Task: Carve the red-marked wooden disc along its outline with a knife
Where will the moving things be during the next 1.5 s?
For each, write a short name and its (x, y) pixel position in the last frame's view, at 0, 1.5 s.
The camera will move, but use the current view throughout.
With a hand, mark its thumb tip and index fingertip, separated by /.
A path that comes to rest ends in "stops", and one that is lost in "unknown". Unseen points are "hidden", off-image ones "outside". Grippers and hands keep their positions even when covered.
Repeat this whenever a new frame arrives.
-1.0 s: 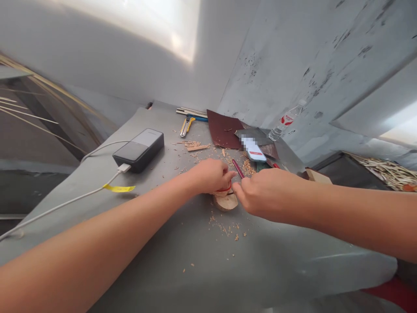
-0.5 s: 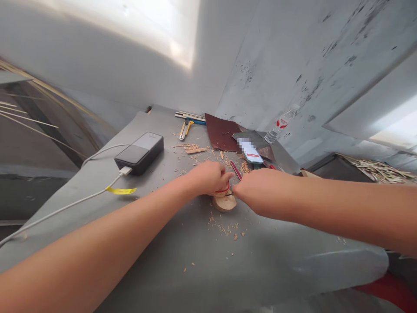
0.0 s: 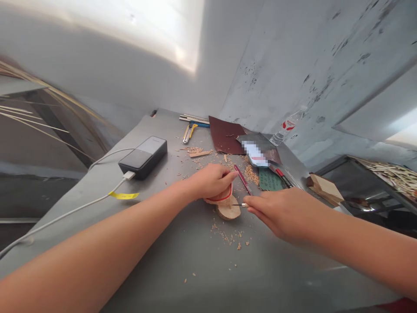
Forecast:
right hand: (254, 206)/(257, 211) (262, 211)/(262, 219)

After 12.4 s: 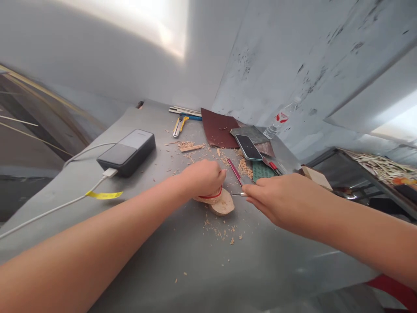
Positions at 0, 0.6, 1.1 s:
small carving knife: (243, 194) (235, 183) (233, 200)
right hand: (258, 199)/(263, 206) (233, 187)/(239, 188) (240, 202)/(237, 203)

